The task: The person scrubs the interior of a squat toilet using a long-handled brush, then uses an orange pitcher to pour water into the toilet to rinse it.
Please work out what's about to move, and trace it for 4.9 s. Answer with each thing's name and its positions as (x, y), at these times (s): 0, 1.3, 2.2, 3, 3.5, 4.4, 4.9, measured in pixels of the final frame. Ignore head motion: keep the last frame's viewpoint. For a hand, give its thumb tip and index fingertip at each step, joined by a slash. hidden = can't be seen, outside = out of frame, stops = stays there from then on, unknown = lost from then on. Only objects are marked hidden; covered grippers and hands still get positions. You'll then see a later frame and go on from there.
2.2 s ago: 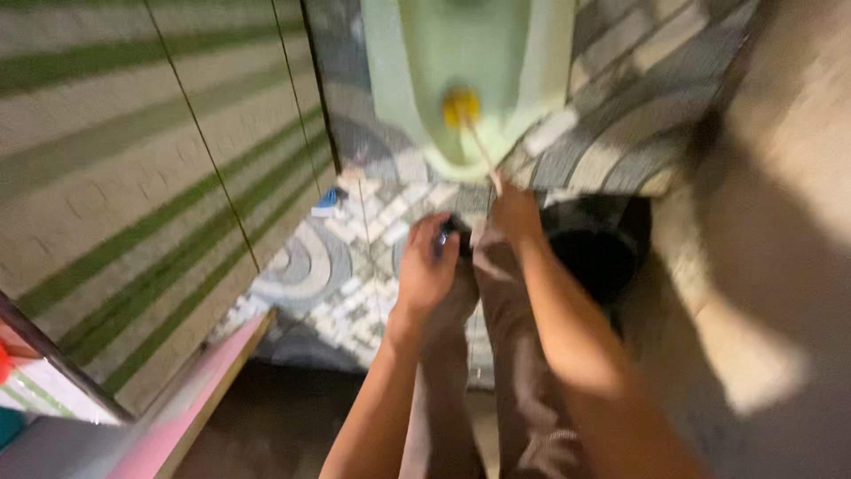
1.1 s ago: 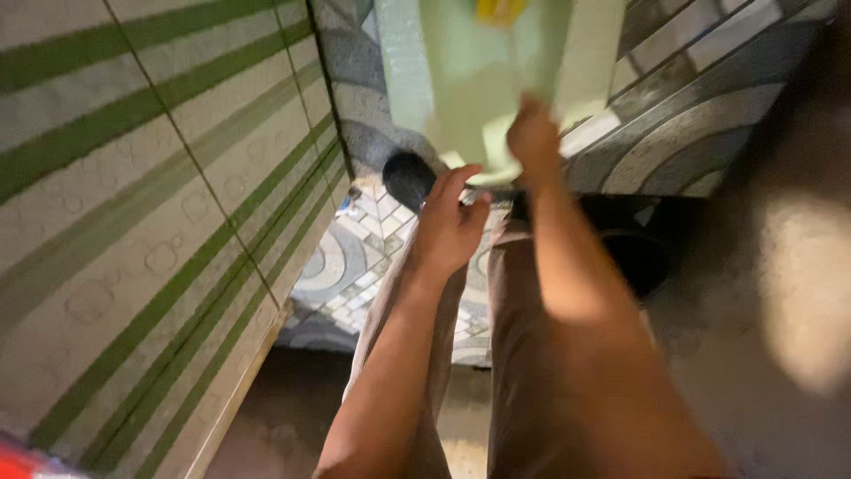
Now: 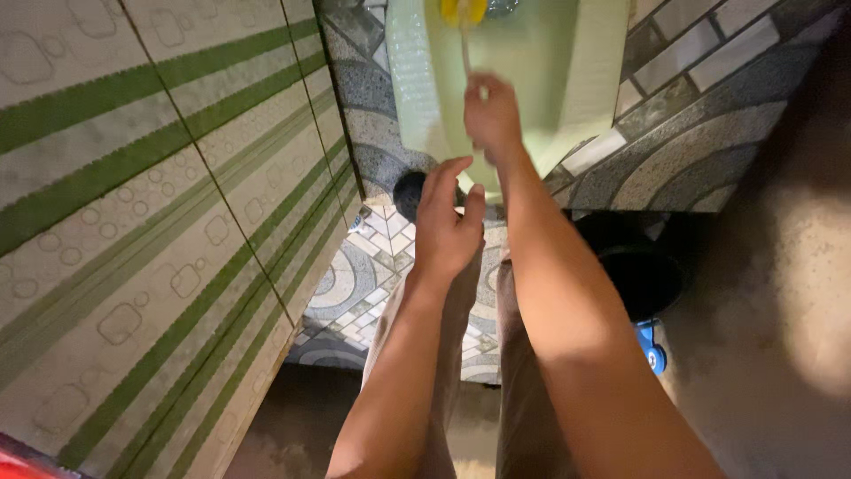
long-handled toilet brush with yellow and blue bristles: (465, 45) (556, 60) (573, 85) (482, 51) (481, 43) (485, 120) (504, 149)
left hand: (478, 187)/(466, 158) (519, 191)/(510, 158) (531, 198)/(523, 169) (489, 180)/(473, 144) (473, 186)/(457, 151) (469, 178)/(455, 148) (476, 191)/(461, 162)
right hand: (469, 91)/(472, 83) (569, 115)/(567, 111) (583, 139)/(585, 134) (496, 118)/(497, 109) (475, 73)/(479, 91) (481, 198)/(497, 195) (515, 215)/(525, 201)

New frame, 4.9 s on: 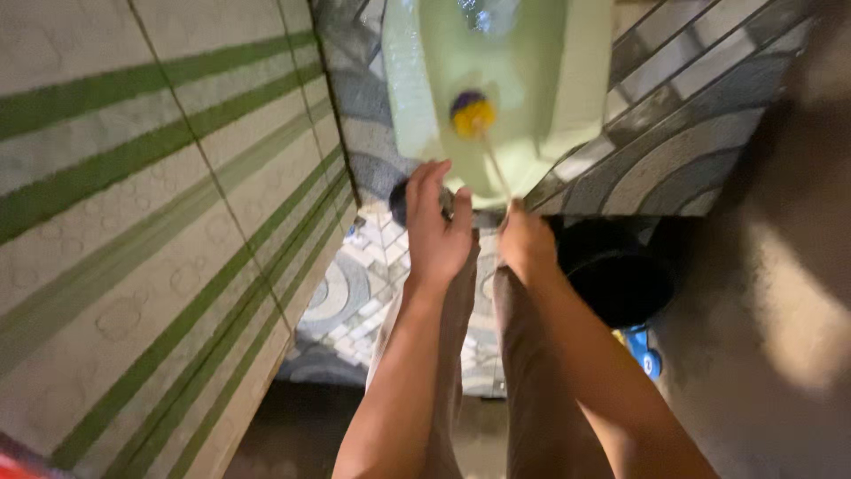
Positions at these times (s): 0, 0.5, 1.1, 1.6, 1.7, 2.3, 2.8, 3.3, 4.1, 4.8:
long-handled toilet brush with yellow and blue bristles: (489, 153) (482, 130) (487, 154) (485, 71) (505, 109) (503, 109) (458, 60) (504, 24) (491, 118) (470, 58)
left hand: (463, 191)/(448, 163) (472, 187)/(455, 157) (474, 183)/(456, 155) (481, 193)/(464, 164) (481, 187)/(464, 158) (488, 176)/(471, 147) (478, 171)/(476, 158) (467, 162)/(455, 139) (467, 160)/(445, 131) (467, 169)/(442, 138)
right hand: (503, 217)/(512, 203) (504, 203)/(509, 186) (510, 215)/(514, 200) (499, 138)/(502, 125) (528, 177)/(535, 153) (529, 168)/(528, 159) (481, 130)/(481, 128) (515, 59)/(513, 69) (515, 170)/(518, 168) (480, 104)/(484, 107)

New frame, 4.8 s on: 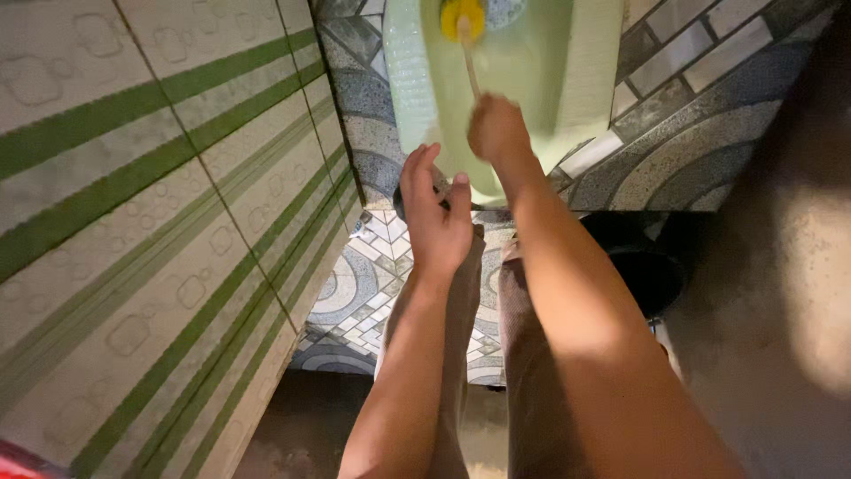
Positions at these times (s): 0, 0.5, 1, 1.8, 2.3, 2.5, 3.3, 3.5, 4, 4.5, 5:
long-handled toilet brush with yellow and blue bristles: (468, 56) (501, 121) (517, 196) (574, 91) (490, 146) (471, 126) (521, 222) (584, 146) (609, 167) (607, 30) (600, 4)
left hand: (461, 173)/(435, 142) (467, 190)/(446, 161) (473, 211)/(456, 184) (480, 281)/(467, 256) (470, 293)/(457, 269) (450, 292)/(438, 269) (428, 293)/(417, 269) (438, 289)/(426, 263) (496, 275)/(488, 250) (517, 248)/(507, 220) (501, 212)/(490, 181)
right hand: (478, 103)/(482, 106) (523, 185)/(527, 171) (529, 250)/(529, 247) (571, 136)/(561, 143) (503, 195)/(502, 190) (487, 165)/(485, 173) (535, 281)/(541, 260) (592, 220)/(610, 185) (609, 245)/(625, 214) (599, 88)/(617, 38) (591, 90)/(609, 50)

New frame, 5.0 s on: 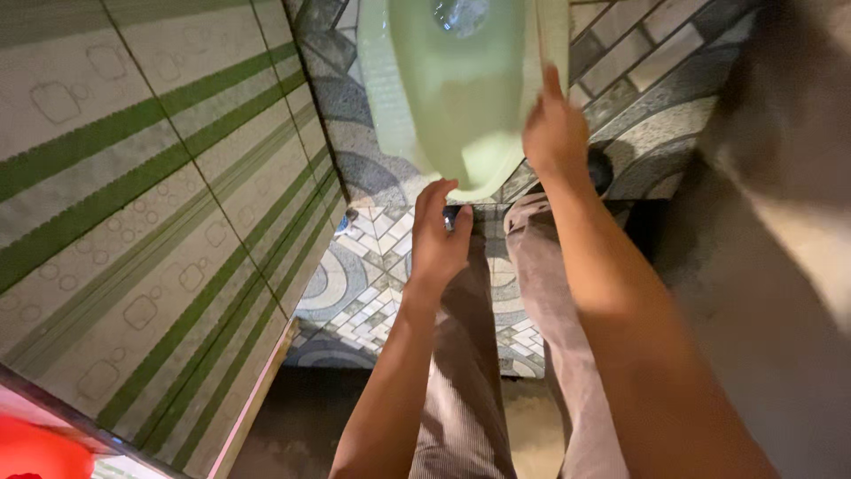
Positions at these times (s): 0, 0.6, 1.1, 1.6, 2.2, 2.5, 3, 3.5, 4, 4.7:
long-handled toilet brush with yellow and blue bristles: (543, 29) (441, 109) (439, 51) (422, 123) (460, 190) (426, 99) (429, 95) (461, 138) (483, 168) (496, 90)
left hand: (464, 209)/(453, 183) (413, 200)/(396, 175) (408, 207)/(393, 184) (423, 187)/(441, 192) (457, 243)/(453, 233) (440, 175)/(427, 157) (436, 155)/(428, 141) (457, 195)/(458, 180) (479, 226)/(478, 215) (492, 163)/(489, 144)
right hand: (540, 102)/(555, 68) (462, 180)/(467, 154) (423, 102)/(419, 81) (434, 183)/(428, 169) (520, 256)/(515, 235) (517, 224)/(512, 197) (511, 212)/(520, 169) (497, 210)/(506, 162) (521, 200)/(535, 154) (536, 190)/(556, 142)

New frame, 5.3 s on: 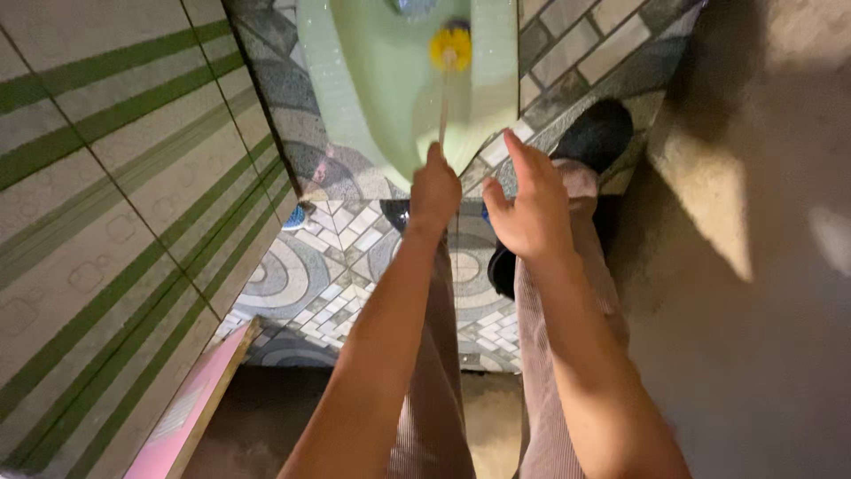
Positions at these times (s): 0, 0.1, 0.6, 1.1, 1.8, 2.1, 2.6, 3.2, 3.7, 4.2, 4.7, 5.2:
long-handled toilet brush with yellow and blue bristles: (445, 93) (447, 67) (455, 48) (426, 37) (346, 64) (357, 74) (380, 114) (388, 105) (406, 147) (380, 89) (376, 55) (348, 117)
left hand: (445, 163)/(435, 142) (446, 149)/(435, 124) (449, 128)/(438, 98) (417, 108)/(406, 79) (359, 148)/(346, 126) (360, 142)/(354, 125) (380, 178)/(374, 171) (382, 169)/(376, 155) (405, 213)/(405, 202) (390, 157)/(377, 130) (375, 118)/(373, 108) (364, 199)/(354, 179)
right hand: (490, 181)/(511, 131) (492, 184)/(513, 137) (495, 182)/(519, 136) (493, 179)/(516, 132) (481, 175)/(499, 127) (472, 180)/(486, 134) (461, 182)/(470, 135) (456, 184)/(463, 137) (452, 188)/(461, 142) (448, 187)/(453, 143) (441, 179)/(450, 130) (438, 176)/(447, 128)

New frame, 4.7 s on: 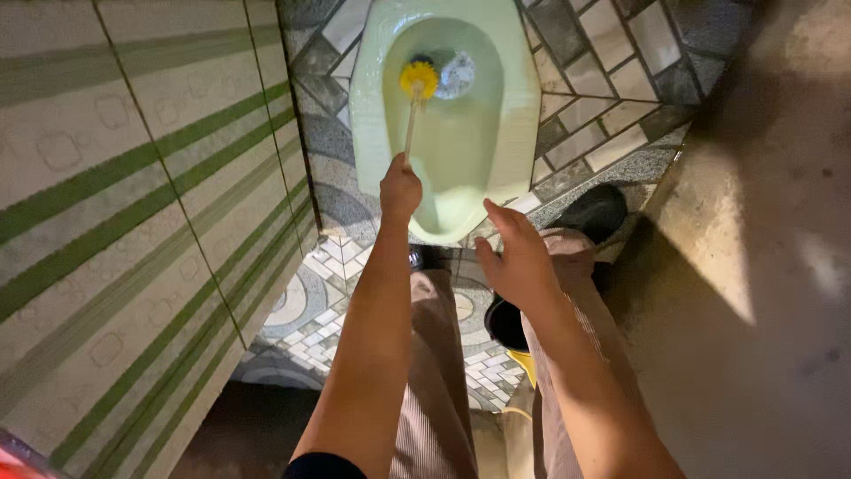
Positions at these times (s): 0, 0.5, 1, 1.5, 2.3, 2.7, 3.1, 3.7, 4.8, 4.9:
long-handled toilet brush with yellow and blue bristles: (412, 117) (385, 170) (373, 209) (361, 156) (353, 219) (356, 121) (375, 202) (372, 213) (365, 183) (371, 215)
left hand: (406, 170)/(404, 160) (393, 242)/(385, 223) (377, 274)/(369, 255) (370, 234)/(357, 213) (363, 278)/(355, 260) (368, 197)/(357, 176) (382, 270)/(373, 255) (377, 280)/(370, 268) (368, 250)/(358, 238) (376, 274)/(371, 265)
right hand: (479, 241)/(490, 202) (477, 238)/(487, 200) (473, 238)/(484, 198) (464, 246)/(471, 207) (463, 244)/(471, 204) (463, 243)/(471, 205) (459, 242)/(469, 203) (465, 241)/(473, 201) (470, 225)/(479, 185) (473, 229)/(481, 187)

